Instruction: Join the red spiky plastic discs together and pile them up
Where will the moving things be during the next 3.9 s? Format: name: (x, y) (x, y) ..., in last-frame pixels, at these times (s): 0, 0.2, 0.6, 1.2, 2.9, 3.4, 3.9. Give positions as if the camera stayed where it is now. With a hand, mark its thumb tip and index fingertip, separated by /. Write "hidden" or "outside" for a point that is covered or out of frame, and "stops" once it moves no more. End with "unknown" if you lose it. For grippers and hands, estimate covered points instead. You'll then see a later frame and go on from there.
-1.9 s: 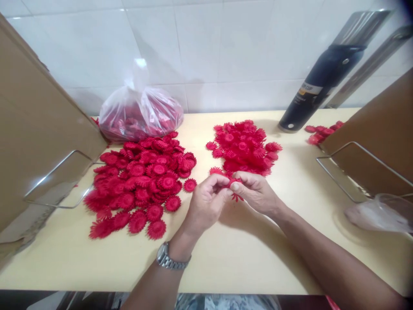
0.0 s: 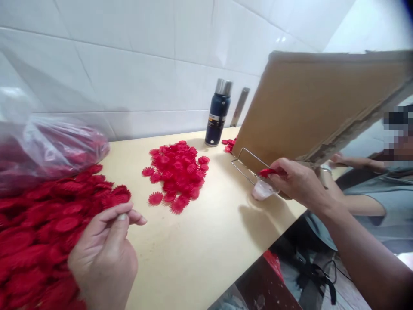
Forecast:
red spiky plastic disc: (267, 172) (270, 182) (266, 183) (272, 178) hidden (271, 180) (265, 183)
left hand: (132, 212)/(128, 207) (142, 211)/(138, 205) (147, 211)/(143, 205) (153, 213)/(148, 205) (148, 215)/(154, 211) (150, 212)/(153, 209) (153, 211)/(152, 207)
right hand: (269, 175)/(270, 173) (273, 180)/(272, 184) (268, 184)/(265, 188) (277, 179)/(270, 180) unknown

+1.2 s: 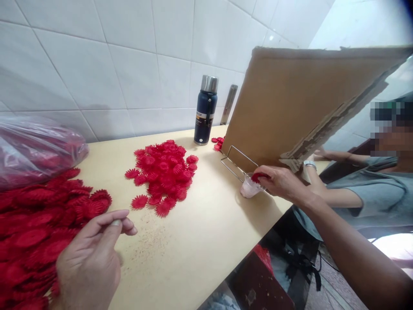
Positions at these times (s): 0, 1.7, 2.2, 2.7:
left hand: (128, 222)/(124, 213) (125, 223)/(132, 218) (127, 220)/(131, 216) (130, 219)/(130, 214)

